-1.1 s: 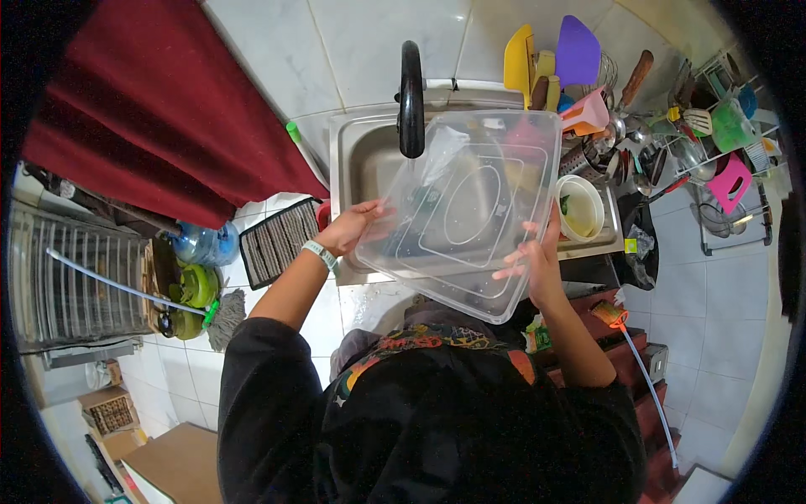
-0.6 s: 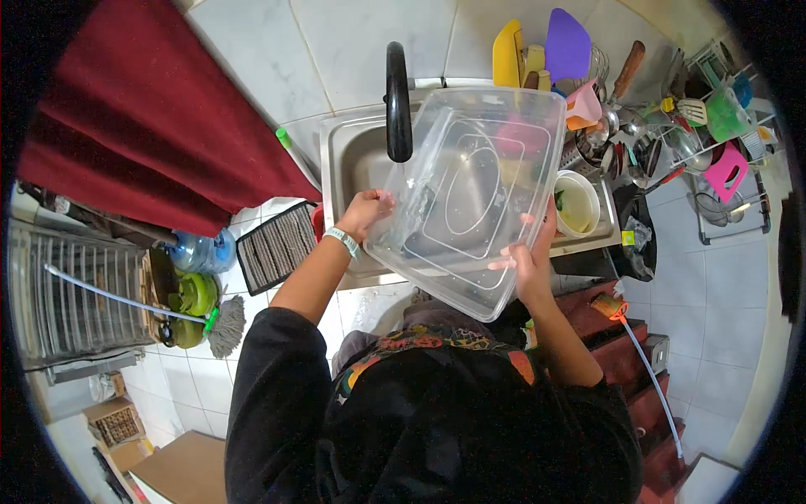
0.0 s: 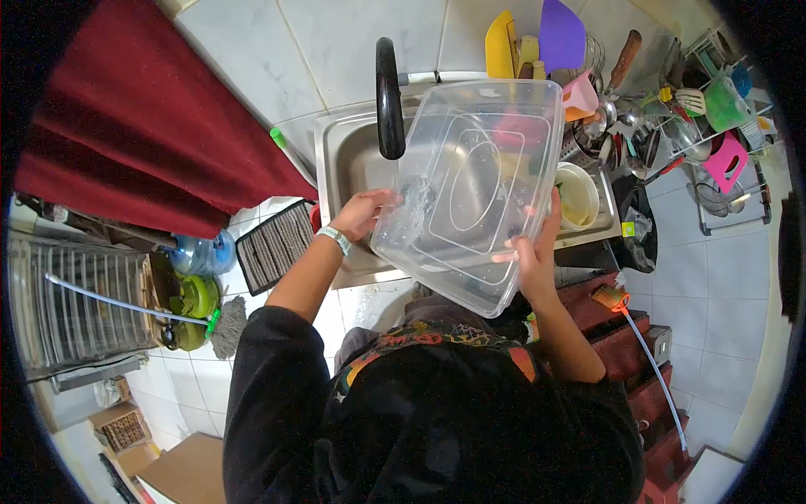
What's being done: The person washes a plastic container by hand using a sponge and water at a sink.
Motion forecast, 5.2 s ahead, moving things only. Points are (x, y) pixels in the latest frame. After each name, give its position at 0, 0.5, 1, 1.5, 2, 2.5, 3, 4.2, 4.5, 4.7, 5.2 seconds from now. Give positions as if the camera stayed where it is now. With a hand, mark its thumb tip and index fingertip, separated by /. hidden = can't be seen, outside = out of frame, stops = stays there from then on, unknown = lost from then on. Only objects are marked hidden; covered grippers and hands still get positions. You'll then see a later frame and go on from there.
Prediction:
clear plastic container: (471, 192) (472, 187) (481, 186) (467, 169) (462, 163) (452, 196) (399, 217) (340, 201) (318, 193) (312, 187) (298, 165)
left hand: (387, 193)/(395, 193) (384, 215)/(397, 221) (410, 212)/(417, 204) (415, 188)/(424, 183) (421, 174)/(429, 171) (375, 194)/(380, 189) (320, 182)/(319, 182) (291, 213)/(265, 197) (326, 223)/(270, 208) (336, 234)/(278, 216) (341, 255)/(274, 229)
right hand: (522, 245)/(554, 190) (503, 237)/(540, 194) (450, 251)/(518, 206) (441, 270)/(500, 224) (441, 267)/(499, 217) (432, 276)/(514, 223) (430, 268)/(456, 250) (408, 203)/(407, 188) (392, 187)/(391, 179) (389, 199)/(390, 205) (403, 202)/(401, 204)

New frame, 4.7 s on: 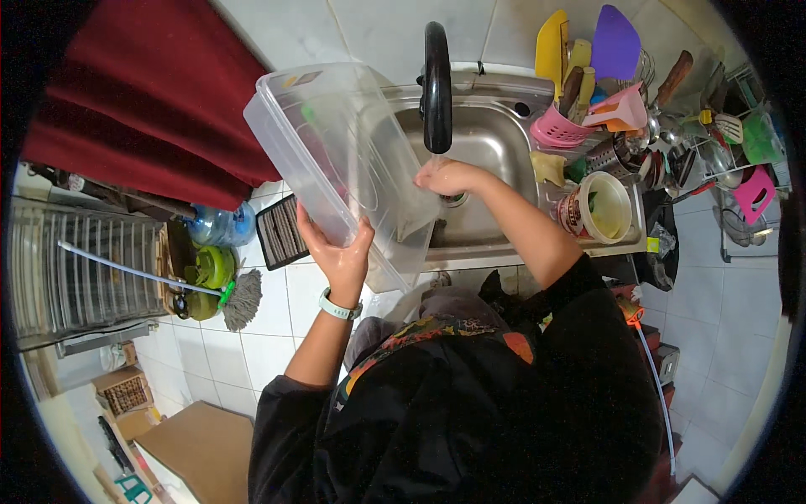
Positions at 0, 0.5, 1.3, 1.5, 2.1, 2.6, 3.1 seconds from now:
clear plastic container: (344, 170) (332, 147) (225, 70) (201, 72) (187, 80) hidden hidden
left hand: (366, 221)/(305, 198) (370, 244)/(302, 213) (342, 273)/(260, 223) (337, 283)/(272, 197) (296, 287)/(203, 244) (213, 336)/(77, 352) unknown
right hand: (421, 188)/(421, 194) (435, 192)/(432, 194) (450, 203)/(447, 199) (470, 210)/(464, 196) (464, 209)/(466, 191) (469, 268)/(473, 238) (604, 371)/(636, 355)

